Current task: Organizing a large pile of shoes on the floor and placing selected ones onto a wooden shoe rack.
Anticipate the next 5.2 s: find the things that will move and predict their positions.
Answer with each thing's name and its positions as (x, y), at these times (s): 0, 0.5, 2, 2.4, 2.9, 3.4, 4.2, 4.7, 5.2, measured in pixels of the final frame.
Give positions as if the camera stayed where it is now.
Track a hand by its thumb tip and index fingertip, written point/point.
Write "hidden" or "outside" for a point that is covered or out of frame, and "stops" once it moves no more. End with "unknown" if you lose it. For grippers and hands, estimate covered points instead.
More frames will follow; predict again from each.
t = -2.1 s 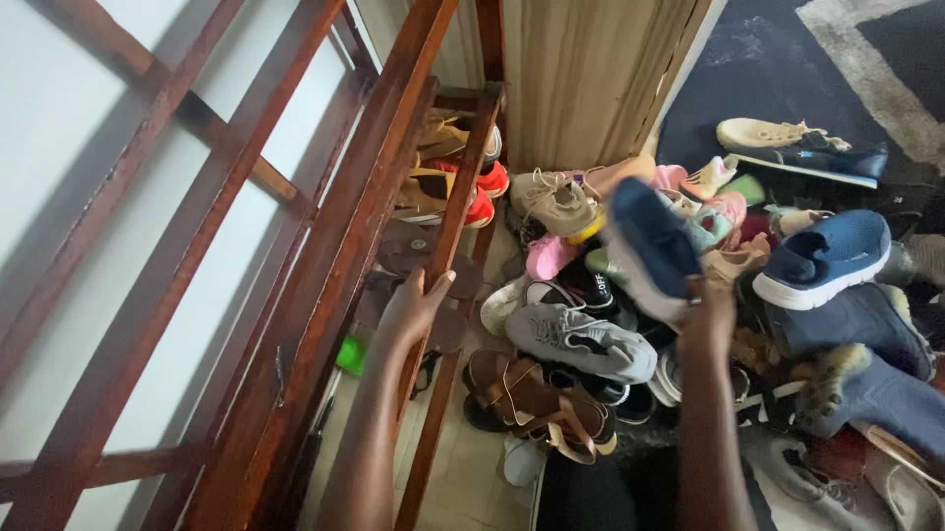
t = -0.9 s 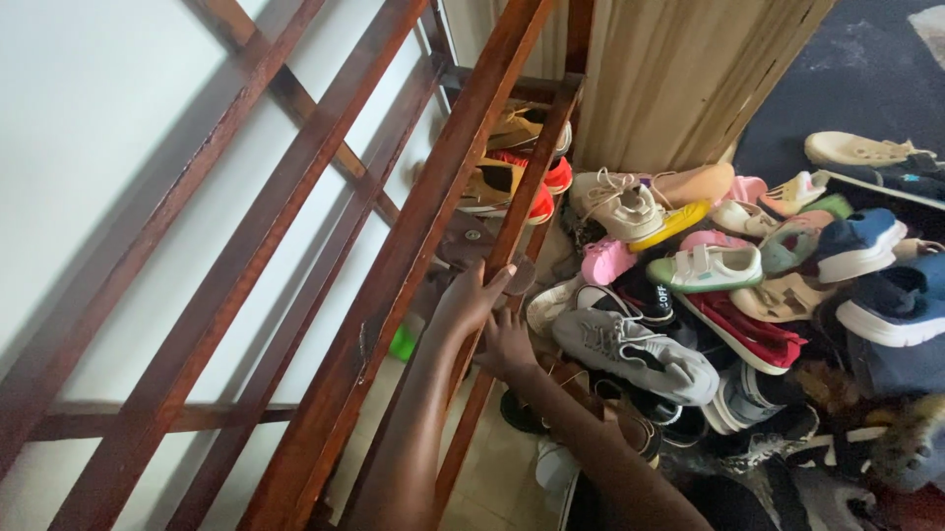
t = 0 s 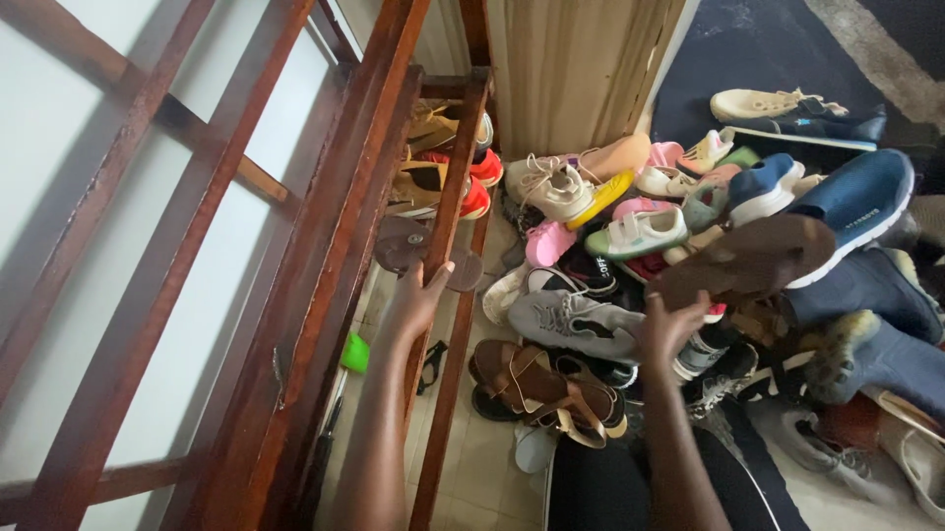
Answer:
brown flip-flop: (746, 261) (730, 273) stops
brown flip-flop with round emblem: (424, 252) (424, 252) (708, 218) (676, 216) stops
tan Nike sneaker: (424, 184) (424, 184) (424, 184) (424, 184) (416, 178) (431, 229) (683, 277) (850, 226) (856, 244)
red and cream soccer cleat: (470, 199) (470, 199) (470, 199) (470, 199) (470, 199) (470, 199) (470, 199) (470, 199) (392, 276)
left hand: (452, 264)/(423, 262) (452, 266)/(432, 275) (455, 264)/(422, 261) (456, 266)/(430, 256) (466, 259)/(443, 260) (461, 264)/(435, 259) (417, 273)/(386, 257) (470, 335)/(451, 295) (407, 276)/(414, 282)
right hand: (652, 293)/(704, 290) (498, 303)/(509, 273) (668, 264)/(682, 238) (612, 274)/(628, 256) (468, 163)/(469, 162) (458, 241)/(463, 228) (722, 325)/(693, 309) (743, 299)/(752, 281) (610, 330)/(627, 297)

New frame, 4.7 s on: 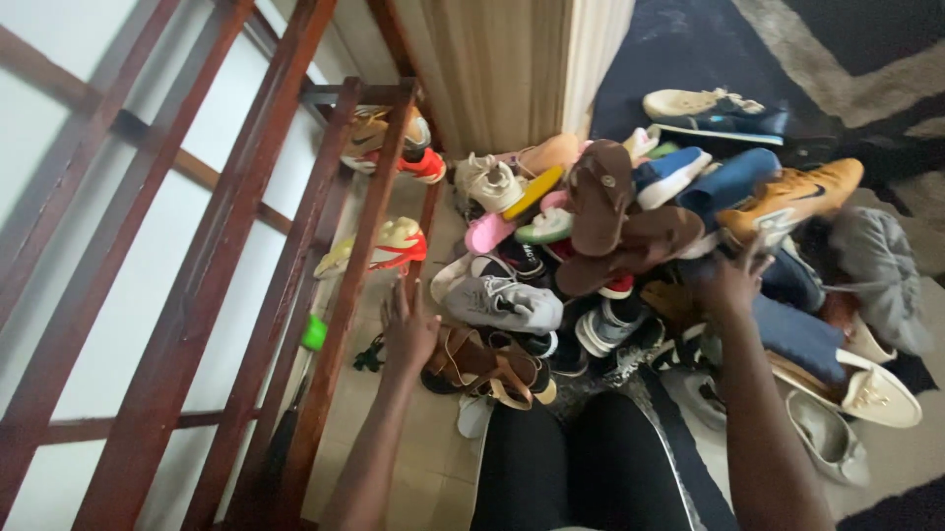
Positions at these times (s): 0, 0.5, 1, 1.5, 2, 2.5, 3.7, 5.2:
tan Nike sneaker: (793, 199) (804, 225) stops
red and cream soccer cleat: (376, 249) (363, 261) (388, 274) (619, 249) (841, 321) outside stops
tan Nike sneaker: (381, 134) (381, 134) (381, 134) (381, 134) (381, 134) (381, 134) (622, 107) (707, 144)
red and cream soccer cleat: (411, 164) (411, 164) (411, 164) (411, 164) (411, 164) (411, 164) (411, 164) (430, 209)
left hand: (436, 315)/(416, 276) (379, 260)/(387, 267) (390, 273)/(383, 274) (584, 313)/(571, 291) (584, 329)/(584, 314) (469, 224)/(452, 209) (617, 217)/(613, 184) (453, 229)/(443, 218)
right hand: (699, 273)/(708, 256) (569, 305)/(584, 272) (552, 320)/(567, 290) (596, 333)/(634, 289) (795, 335)/(831, 328) (540, 230)/(551, 201) (654, 173)/(621, 172) (526, 240)/(522, 249)

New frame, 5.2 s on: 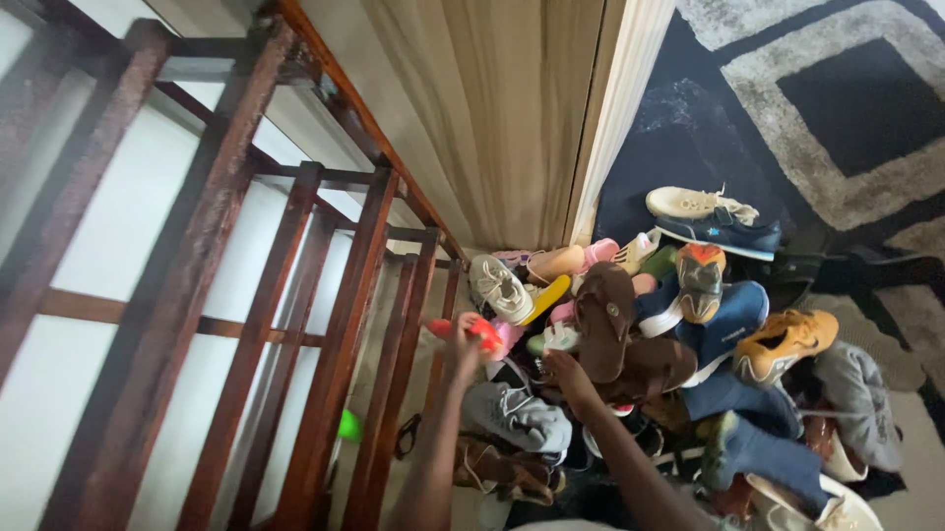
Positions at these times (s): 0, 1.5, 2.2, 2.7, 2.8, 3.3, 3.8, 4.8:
blue slip-on shoe with white lettering: (727, 324) (727, 324) (727, 324) (727, 324) (727, 324) (727, 324) (763, 386) (928, 471)
brown flip-flop: (645, 369) (710, 351) (735, 361) (818, 374) (811, 373) (915, 408) stops
tan Nike sneaker: (786, 342) (786, 342) (786, 342) (786, 342) (786, 342) (786, 342) (786, 342) outside
red and cream soccer cleat: (470, 333) (607, 241) stops
blue rubber boot: (741, 404) (741, 404) (786, 397) (828, 417) (846, 449) outside stops
left hand: (482, 328)/(473, 317) (678, 375)/(701, 331) (676, 374)/(676, 320) (697, 410)/(700, 357) (714, 436)/(721, 390) (710, 389)/(707, 350) (699, 436)/(693, 422) (636, 399)/(636, 381)
right hand: (549, 351)/(543, 352) (752, 390)/(772, 388) (773, 376)/(779, 364) (795, 437)/(798, 424) (818, 473)/(817, 462) (923, 503)/(938, 495) (748, 390)/(788, 374) (925, 463)/outside

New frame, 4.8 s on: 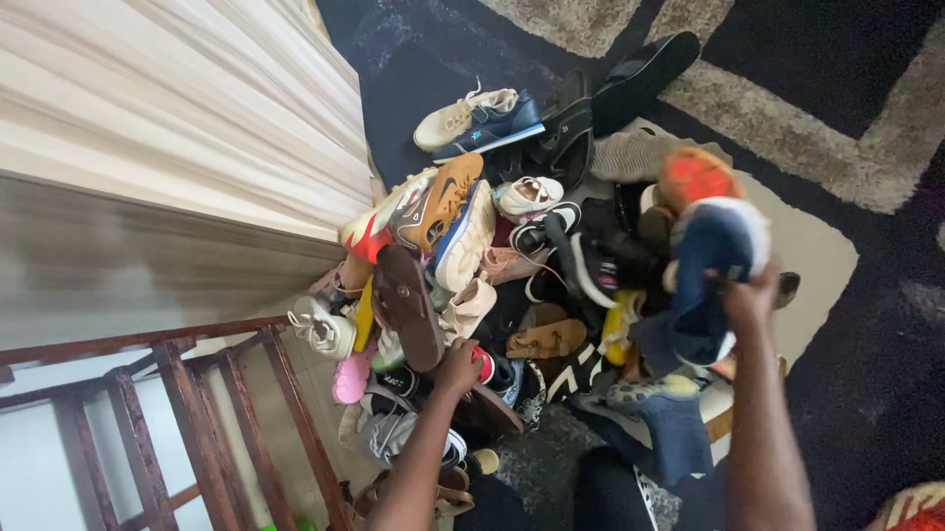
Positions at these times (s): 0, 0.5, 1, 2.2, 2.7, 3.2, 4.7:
blue slip-on shoe with white lettering: (712, 277) (796, 288) (556, 297) stops
tan Nike sneaker: (697, 177) (928, 139) (928, 139) hidden hidden hidden hidden
white loafer with gold ornament: hidden hidden hidden (279, 497) outside outside outside
brown leather loafer: hidden (661, 257) (638, 257) (603, 236) stops
left hand: (482, 358)/(476, 338) (501, 363)/(475, 339) (490, 374)/(465, 339) (303, 481)/(327, 424) outside outside outside
right hand: (707, 271)/(749, 242) (792, 295)/(828, 276) (648, 298)/(675, 247) (373, 518)/(348, 477) outside outside outside

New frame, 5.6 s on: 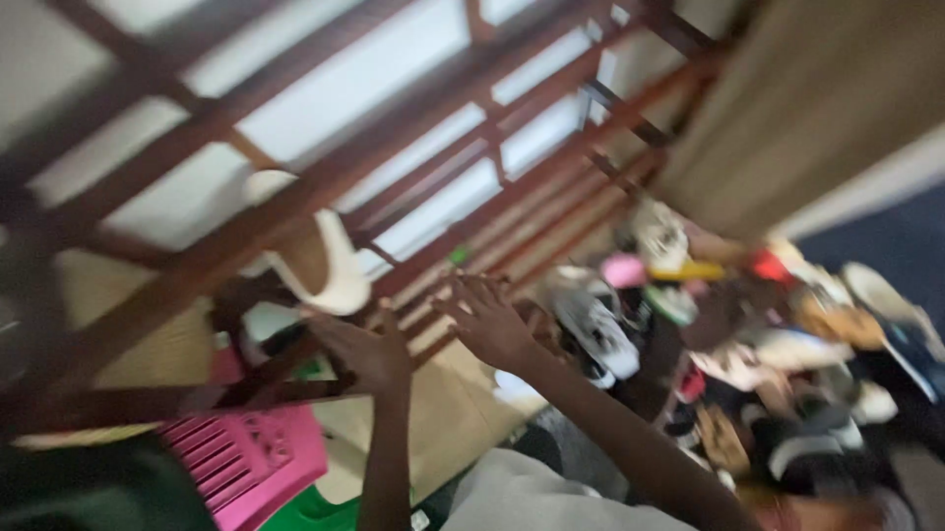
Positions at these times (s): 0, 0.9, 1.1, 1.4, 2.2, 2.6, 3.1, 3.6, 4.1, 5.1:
brown flip-flop: hidden (680, 362) (677, 366) (696, 362) (922, 502) outside outside outside hidden hidden
red canvas shoe: hidden (708, 350) (700, 352) (717, 355) outside outside outside outside outside (925, 490)
light blue running sneaker: hidden hidden hidden hidden (705, 378) (688, 393) (689, 412) (752, 514) (831, 454) (791, 319)
black slip-on shoe: hidden hidden hidden hidden (769, 372) (769, 372) (754, 395) (845, 507) outside outside
left hand: (386, 303)/(309, 312) (624, 283)/(645, 261) (645, 354)/(658, 319) (655, 324)/(647, 299) (693, 373)/(690, 358) (681, 398)/(680, 380) (648, 419)/(657, 399) (680, 492)/(703, 482) (740, 435)/(773, 419) (797, 401)/(813, 359)
right hand: (449, 330)/(434, 298) (683, 354)/(715, 337) (676, 357)/(707, 337) (688, 367)/(714, 356) outside (754, 400)/(783, 386) (757, 426)/(758, 416) outside outside/(936, 504) outside

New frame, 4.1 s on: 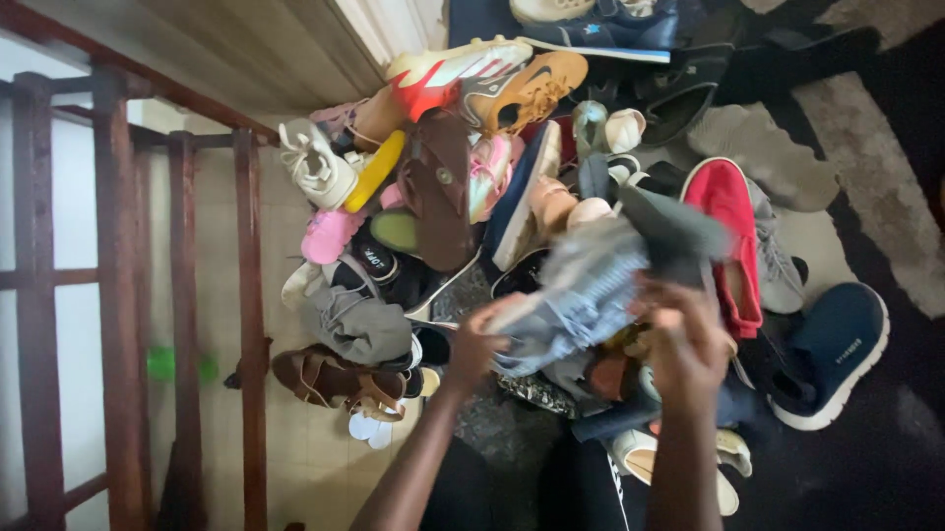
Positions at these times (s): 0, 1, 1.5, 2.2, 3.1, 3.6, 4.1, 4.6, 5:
red canvas shoe: (723, 236) (671, 230) (555, 201) stops
light blue running sneaker: (569, 299) (419, 205) stops
black slip-on shoe: (675, 236) (647, 93) stops
brown leather loafer: (665, 246) (665, 246) (665, 246) (671, 262) (653, 220) stops
blue rubber boot: (716, 371) (716, 371) (716, 371) (716, 371) (716, 371) (747, 387) (761, 300) (748, 246) (756, 250)
gray lace-up sneaker: (775, 254) (775, 254) (775, 254) (775, 254) (775, 254) (775, 254) (804, 206) (797, 150) (797, 150)
black strap sandal: (696, 302) (696, 302) (696, 302) (696, 302) (696, 302) (751, 321) (842, 272) (891, 191) (891, 191)
off-white ballet flat: hidden hidden hidden hidden hidden hidden (676, 298) (638, 257) (638, 257)
black canvas sneaker with white sole: hidden (735, 309) (640, 272) (640, 272) (571, 310) (567, 305) (562, 307) (562, 324) (562, 315)
left hand: (503, 347)/(520, 298) (516, 266)/(481, 223) (571, 259)/(547, 211) (583, 316)/(568, 268) (575, 275)/(555, 227) (580, 304)/(570, 258) (588, 305)/(566, 257) (578, 309)/(555, 260) (579, 320)/(571, 276)
right hand: (660, 314)/(650, 293) (696, 299)/(706, 263) (623, 238)/(622, 221) (670, 284)/(683, 286) (651, 318)/(691, 317) (684, 313)/(726, 339) (738, 274)/(771, 277) (650, 273)/(710, 242) (660, 350)/(719, 327)

